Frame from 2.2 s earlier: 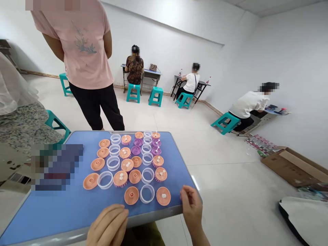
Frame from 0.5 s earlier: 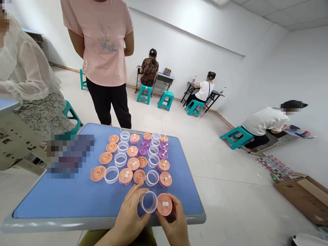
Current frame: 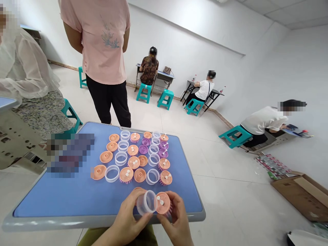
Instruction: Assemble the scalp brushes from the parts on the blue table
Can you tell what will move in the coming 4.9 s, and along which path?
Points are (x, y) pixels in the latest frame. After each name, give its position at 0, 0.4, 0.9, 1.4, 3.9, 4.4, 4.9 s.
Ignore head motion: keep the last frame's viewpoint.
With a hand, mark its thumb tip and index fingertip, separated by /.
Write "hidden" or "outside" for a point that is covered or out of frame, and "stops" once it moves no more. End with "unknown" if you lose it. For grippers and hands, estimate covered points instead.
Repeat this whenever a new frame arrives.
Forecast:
peach brush head with pink bristles: (163, 203) (166, 201) (161, 203) (160, 204) hidden hidden (159, 209)
clear plastic brush body: (147, 203) (145, 202) (147, 204) (148, 207) hidden hidden (147, 214)
right hand: (160, 212)/(166, 194) (167, 209)/(168, 192) (162, 210)/(163, 193) (159, 212)/(160, 192) unknown

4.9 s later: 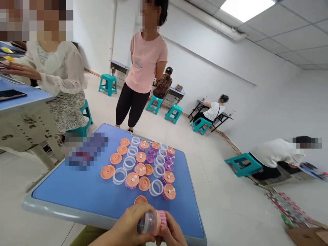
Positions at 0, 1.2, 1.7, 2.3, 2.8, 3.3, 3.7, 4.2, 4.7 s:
peach brush head with pink bristles: (161, 221) (170, 213) (169, 213) (167, 218) (166, 221) stops
clear plastic brush body: (150, 222) (164, 206) (160, 207) (156, 214) (154, 218) stops
round peach cap: (140, 201) (140, 203) (139, 204) (141, 210) (144, 218) (145, 221) stops
left hand: (152, 237)/(155, 214) (142, 214)/(142, 192) (142, 210)/(145, 196) (142, 216)/(149, 200) (144, 225)/(152, 206) (144, 229)/(152, 206) stops
right hand: (165, 228)/(152, 215) (172, 215)/(171, 202) (169, 214)/(168, 201) (164, 224)/(164, 206) (165, 230)/(163, 208) stops

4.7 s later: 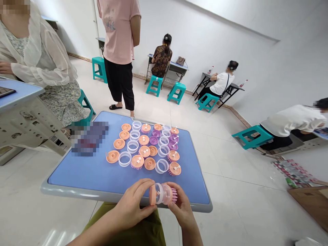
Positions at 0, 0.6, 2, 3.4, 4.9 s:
peach brush head with pink bristles: (171, 195) (171, 195) (172, 200) (169, 203) (211, 165)
clear plastic brush body: (160, 193) (160, 194) (160, 197) (157, 199) (199, 159)
round peach cap: (152, 195) (152, 195) (151, 196) (149, 197) (192, 155)
left hand: (151, 203)/(156, 184) (150, 203)/(155, 185) (151, 206)/(156, 186) (151, 208)/(156, 188) (146, 194)/(145, 173)
right hand: (170, 203)/(168, 185) (170, 203)/(168, 185) (163, 209)/(164, 189) (160, 216)/(162, 195) (196, 165)/(205, 155)

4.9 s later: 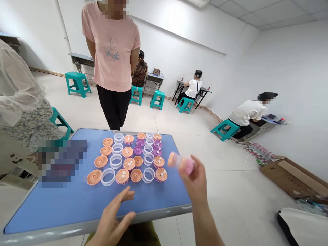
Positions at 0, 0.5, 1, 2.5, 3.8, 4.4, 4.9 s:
peach brush head with pink bristles: (188, 166) (171, 133) stops
clear plastic brush body: (178, 162) (170, 136) stops
round peach cap: (172, 160) (168, 138) stops
peach brush head with pink bristles: (161, 175) (161, 175) (161, 175) (164, 176) (166, 180) (162, 186) (162, 187)
clear plastic brush body: (149, 175) (149, 175) (149, 175) (150, 175) (148, 183) (152, 188) (151, 186)
right hand: (177, 168)/(184, 157) (169, 135)/(172, 131) (172, 139)/(175, 137) (162, 182)/(163, 171) (166, 185)/(166, 172) (162, 192)/(160, 178) unknown

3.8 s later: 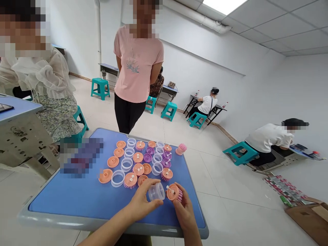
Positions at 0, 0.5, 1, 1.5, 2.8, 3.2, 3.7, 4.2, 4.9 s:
peach brush head with pink bristles: (174, 193) (170, 198) (169, 199) (168, 200) (169, 197) (168, 196) (168, 198) (169, 197) (169, 200)
clear plastic brush body: (156, 192) (159, 197) (158, 195) (158, 199) (159, 199) (157, 197) (158, 199) stops
left hand: (161, 202)/(160, 182) (159, 208)/(161, 191) (161, 206)/(162, 194) (160, 210)/(163, 192) (161, 206)/(160, 192) (161, 204)/(160, 190) (162, 207)/(161, 192) (161, 206)/(160, 191) (162, 209)/(163, 193)
right hand: (174, 199)/(175, 185) (169, 204)/(168, 189) unknown

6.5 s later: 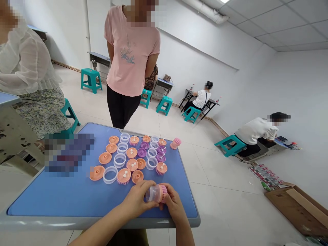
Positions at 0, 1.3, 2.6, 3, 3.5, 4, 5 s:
clear plastic brush body: (154, 194) (159, 185) (154, 192) (154, 191) (153, 191) (153, 193) (153, 197)
round peach cap: (137, 176) (144, 188) (148, 192) (146, 190) (146, 189) (147, 193) (148, 197)
left hand: (155, 204)/(157, 188) (141, 194)/(148, 186) (153, 200)/(152, 183) (150, 197)/(150, 181) (151, 198)/(149, 181) (151, 203)/(151, 183) (151, 208)/(153, 187)
right hand: (164, 192)/(157, 188) (168, 192)/(167, 182) (161, 202)/(164, 183) (160, 203)/(165, 183) (160, 204)/(165, 185) (159, 202)/(162, 184) (158, 198)/(159, 191)

